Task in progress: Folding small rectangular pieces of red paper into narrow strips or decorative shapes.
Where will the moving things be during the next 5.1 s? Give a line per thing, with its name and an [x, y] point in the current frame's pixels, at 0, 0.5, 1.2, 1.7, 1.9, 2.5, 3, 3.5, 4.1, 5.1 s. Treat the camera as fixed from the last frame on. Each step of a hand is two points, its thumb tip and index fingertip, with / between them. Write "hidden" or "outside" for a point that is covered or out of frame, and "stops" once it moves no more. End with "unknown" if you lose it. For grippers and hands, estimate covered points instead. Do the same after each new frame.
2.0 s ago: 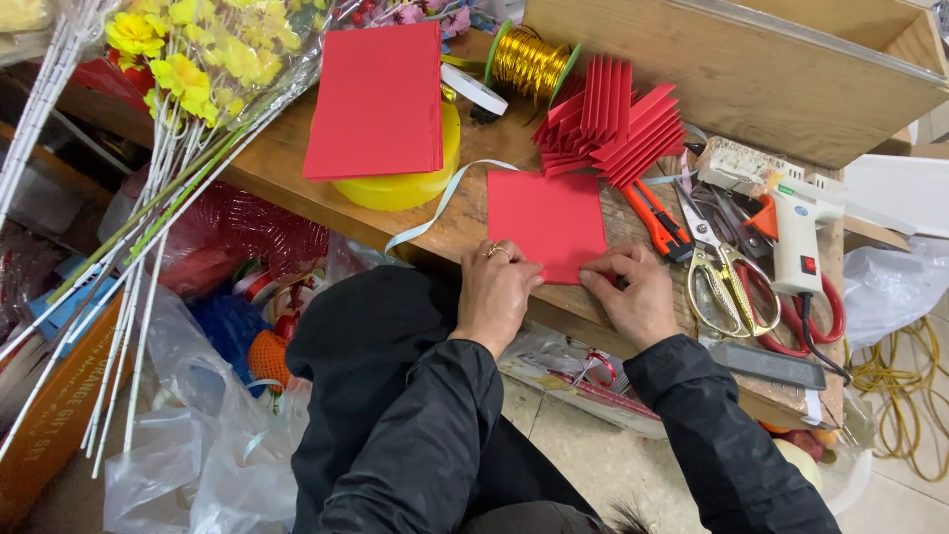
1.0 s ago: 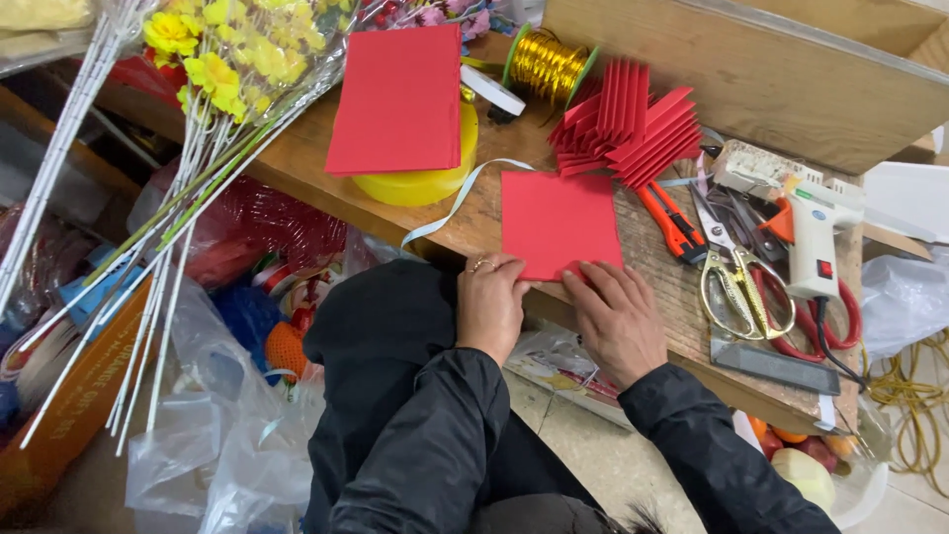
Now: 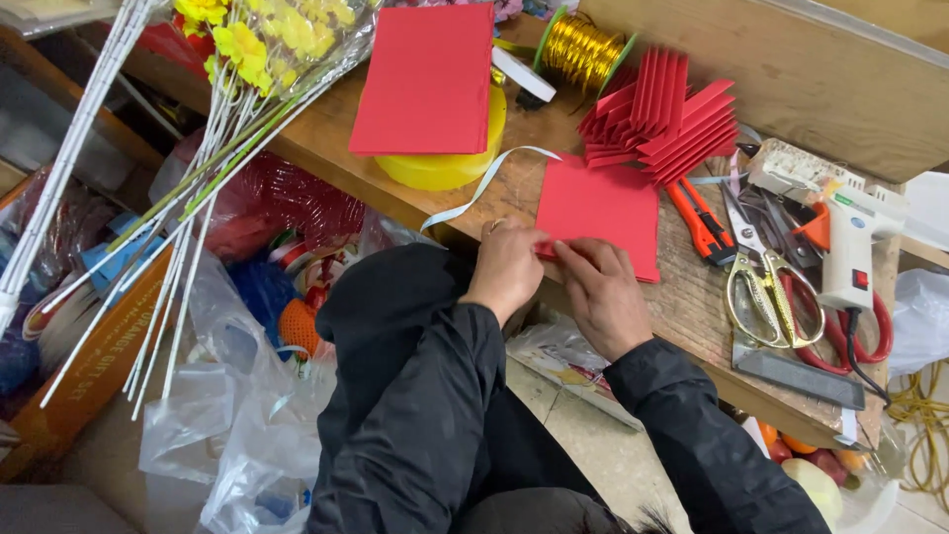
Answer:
red paper sheet: [599, 217] [597, 218] [598, 218] [599, 216] [601, 216] [600, 215] [602, 218] [598, 222] [596, 265] [582, 234]
left hand: [543, 251]/[552, 242] [531, 248]/[544, 235] [541, 244]/[549, 238] [548, 245]/[545, 237] [549, 247]/[549, 237] [548, 250]/[547, 236] [605, 255]/[556, 207] [527, 237]/[509, 209] [586, 308]/[568, 316] [570, 289]/[573, 269]
right hand: [571, 273]/[556, 245] [558, 282]/[549, 253] [555, 285]/[546, 254] [557, 287]/[547, 254] [561, 286]/[552, 253] [649, 305]/[648, 272] [647, 309]/[646, 276] [656, 307]/[655, 278] [614, 343]/[577, 341] [607, 295]/[598, 277]

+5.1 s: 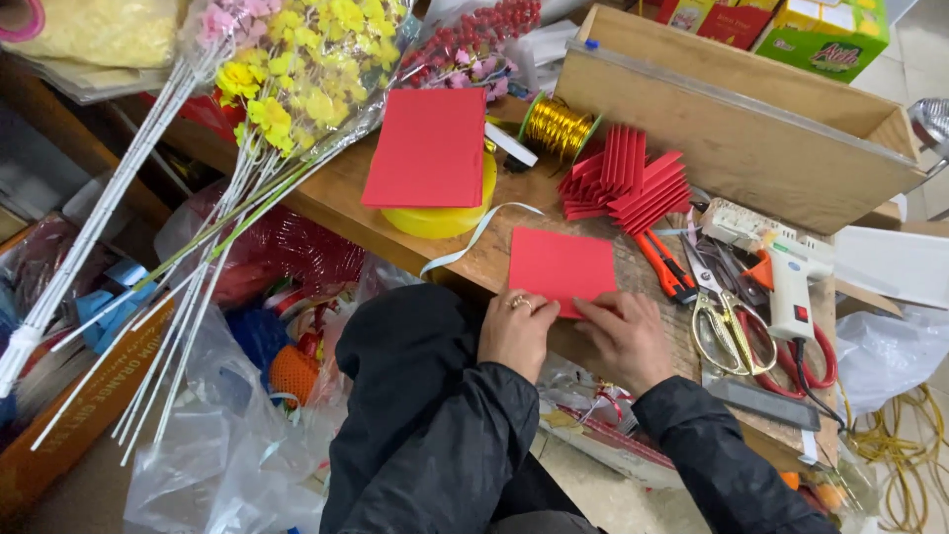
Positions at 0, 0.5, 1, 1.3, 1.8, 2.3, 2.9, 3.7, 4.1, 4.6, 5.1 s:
red paper sheet: [562, 271] [562, 267] [568, 259] [567, 259] [567, 260] [567, 260] [568, 260] [566, 262] [567, 262] [568, 263] [572, 294]
left hand: [553, 321]/[555, 303] [562, 305]/[558, 296] [563, 298]/[557, 295] [560, 300]/[555, 296] [564, 304]/[559, 291] [550, 304]/[546, 283] [568, 329]/[554, 293] [556, 337]/[553, 296] [633, 345]/[594, 294] [554, 325]/[511, 275] [574, 346]/[550, 351]
right hand: [586, 324]/[577, 308] [593, 301]/[595, 292] [596, 295]/[597, 287] [594, 297]/[596, 291] [594, 301]/[596, 292] [571, 326]/[569, 297] [570, 328]/[568, 298] [592, 328]/[593, 303] [610, 336]/[609, 308] [618, 336]/[616, 308] [604, 362]/[593, 362]

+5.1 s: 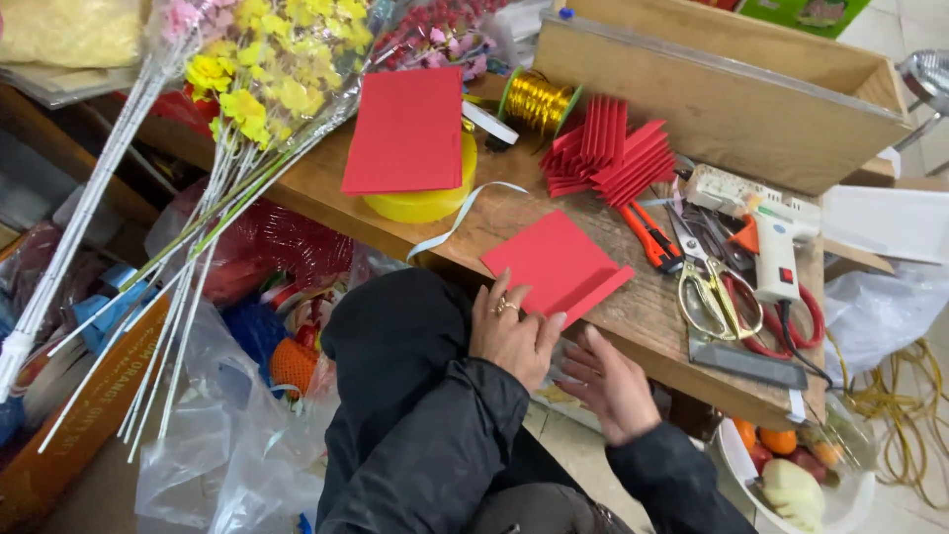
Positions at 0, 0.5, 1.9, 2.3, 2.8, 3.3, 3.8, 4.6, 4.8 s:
red paper sheet: [556, 268] [603, 183] [561, 242] stops
left hand: [558, 319]/[538, 327] [510, 285]/[494, 254] [554, 276]/[548, 273] [554, 275]/[550, 274] [550, 278]/[548, 272] [567, 293]/[550, 262] [578, 305]/[548, 274] [582, 311]/[542, 264] [541, 297]/[500, 255]
right hand: [590, 334]/[582, 335] [629, 260]/[632, 238] [594, 276]/[597, 269] [594, 280]/[593, 269] [551, 302]/[555, 274] [559, 302]/[555, 272] [555, 306]/[557, 271] [607, 309]/[606, 285] [608, 310]/[607, 284]

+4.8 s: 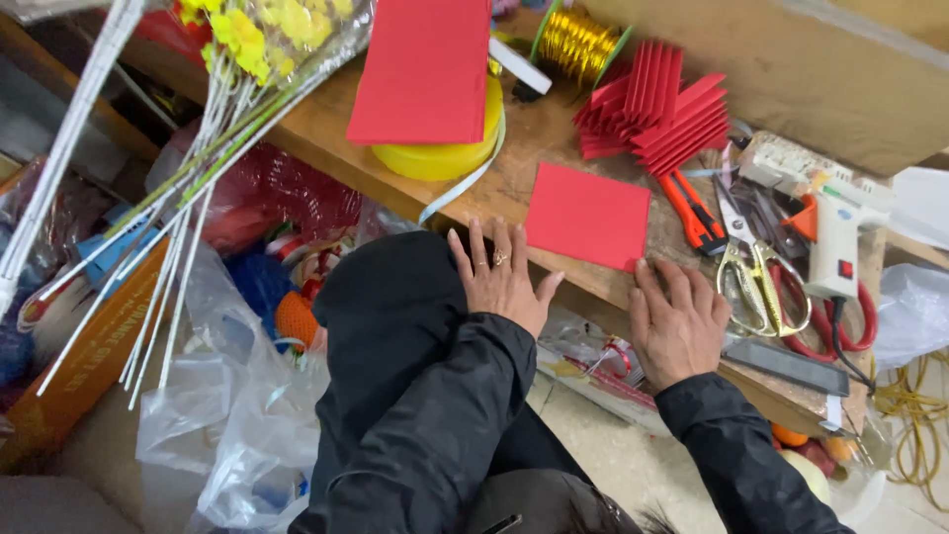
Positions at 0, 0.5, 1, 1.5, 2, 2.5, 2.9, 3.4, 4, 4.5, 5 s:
red paper sheet: [589, 217] [582, 254] [580, 212] stops
left hand: [561, 276]/[519, 225] [572, 278]/[549, 301] [536, 269]/[506, 206] [572, 257]/[573, 242] [567, 232]/[573, 227] [573, 246]/[571, 234] [573, 251]/[571, 241] [553, 251]/[550, 234] [538, 243]/[537, 237] [512, 264]/[531, 229] [519, 257]/[532, 229]
right hand: [635, 295]/[636, 265] [604, 304]/[582, 321] [649, 253]/[639, 236] [625, 266]/[614, 254] [612, 233]/[609, 222] [614, 237]/[614, 227] [613, 239]/[615, 230] [582, 270]/[577, 243] [576, 273]/[575, 244] [540, 281]/[551, 233] [542, 289]/[552, 235]

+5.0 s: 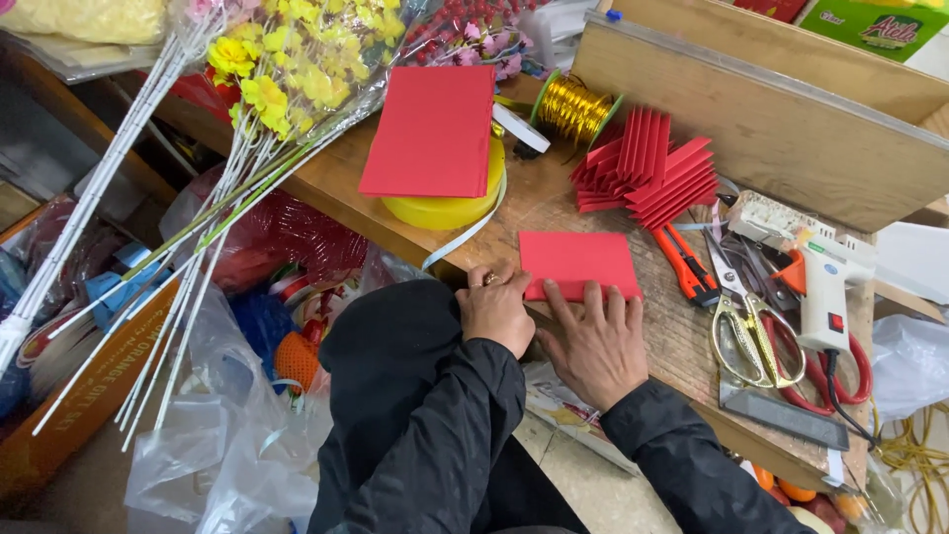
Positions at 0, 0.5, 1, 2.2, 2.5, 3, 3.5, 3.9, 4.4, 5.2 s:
red paper sheet: [578, 267] [578, 266] [578, 265] [575, 263] [574, 264] [582, 274] [602, 307] [634, 357] [632, 323] [628, 265]
left hand: [519, 304]/[531, 276] [542, 283]/[522, 273] [541, 285]/[521, 271] [536, 283]/[524, 241] [524, 287]/[515, 244] [539, 318]/[549, 277] [545, 314]/[541, 276] [617, 379]/[649, 308] unknown
right hand: [541, 336]/[551, 284] [538, 337]/[551, 286] [553, 325]/[571, 275] [600, 324]/[624, 283] [598, 323]/[631, 282] [592, 363]/[573, 359] [584, 339]/[592, 353] [678, 384]/[657, 346] unknown

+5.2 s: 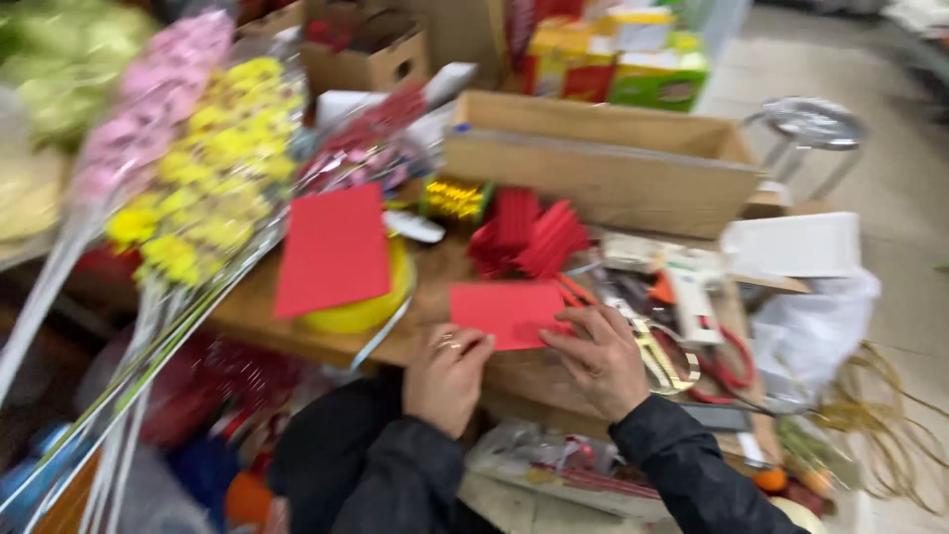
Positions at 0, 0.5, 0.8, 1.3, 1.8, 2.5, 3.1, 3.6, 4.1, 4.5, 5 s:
red paper sheet: [509, 314] [506, 335] [508, 332] [505, 332] [506, 332] [504, 332] [505, 335] [505, 335] [504, 335] [505, 337] [505, 345]
left hand: [481, 355]/[496, 338] [488, 355]/[490, 345] [494, 354]/[490, 342] [495, 355]/[491, 345] [475, 358]/[472, 341] [531, 384]/[503, 351] [534, 394]/[506, 352] [523, 405]/[510, 356] [531, 409]/[510, 353] [535, 425]/[518, 354] [483, 422]/[479, 384]
right hand: [560, 345]/[546, 336] [542, 355]/[539, 344] [544, 345]/[542, 335] [535, 351]/[526, 341] [512, 376]/[505, 349] [521, 378]/[511, 350] [564, 354]/[553, 342] [514, 383]/[511, 348] [558, 377]/[557, 345] [559, 380]/[556, 346] [559, 401]/[567, 357]

